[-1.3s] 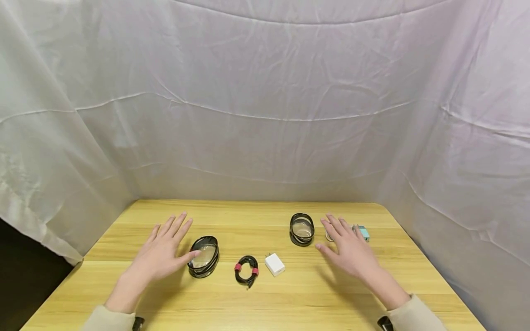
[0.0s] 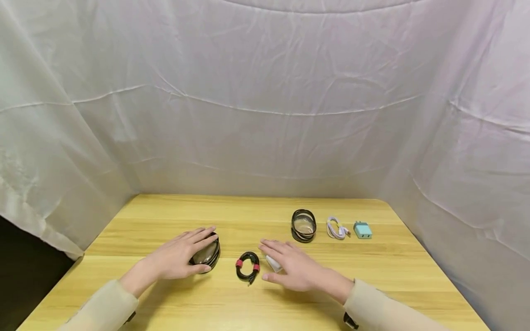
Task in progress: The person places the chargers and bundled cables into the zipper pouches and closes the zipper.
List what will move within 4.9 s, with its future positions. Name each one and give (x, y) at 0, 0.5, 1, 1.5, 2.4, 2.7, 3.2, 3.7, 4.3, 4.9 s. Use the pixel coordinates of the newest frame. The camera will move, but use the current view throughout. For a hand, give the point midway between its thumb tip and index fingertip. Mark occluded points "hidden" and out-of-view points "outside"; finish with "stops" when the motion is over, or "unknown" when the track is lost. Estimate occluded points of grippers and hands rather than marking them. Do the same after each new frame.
black zipper pouch with clear lid: (205, 253) (205, 253) (207, 253) (207, 252) (212, 253) (217, 251) (226, 249) (233, 246) (236, 246) (237, 248)
coiled black cable with red ties: (248, 267) (248, 267) (248, 267) (248, 267) (249, 263) (248, 253) (247, 244) (246, 244) (245, 247) (243, 252)
left hand: (216, 250) (218, 253) (219, 253) (219, 253) (223, 249) (226, 246) (235, 244) (239, 242) stops
right hand: (262, 260) (248, 267) (244, 267) (243, 268) (246, 268) (245, 256) (243, 245) (242, 245) (240, 247) (238, 253)

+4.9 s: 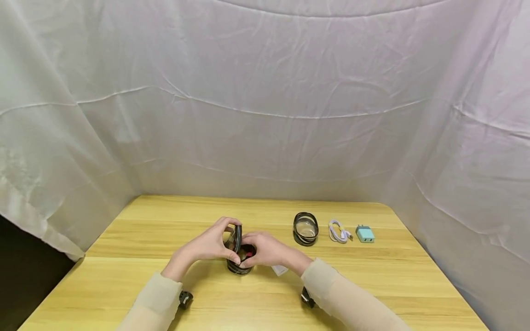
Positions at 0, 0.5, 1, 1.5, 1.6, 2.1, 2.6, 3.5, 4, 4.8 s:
white charger: (279, 268) (279, 268) (279, 268) (279, 268) (279, 268) (277, 265) (274, 263) (253, 248) (246, 249) (243, 250)
right hand: (240, 256) (241, 255) (260, 249) (273, 259) (274, 261) (277, 268) (273, 264) (252, 248) (245, 249) (240, 252)

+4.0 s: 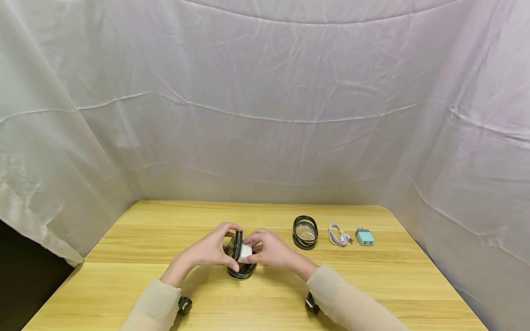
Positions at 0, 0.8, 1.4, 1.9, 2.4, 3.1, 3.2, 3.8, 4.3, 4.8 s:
left hand: (242, 248) (242, 248) (246, 248) (250, 256) (248, 262) (238, 258) (237, 257) (244, 263) stops
right hand: (244, 252) (240, 256) (253, 246) (259, 241) (253, 246) (257, 253) (259, 252) (262, 257) stops

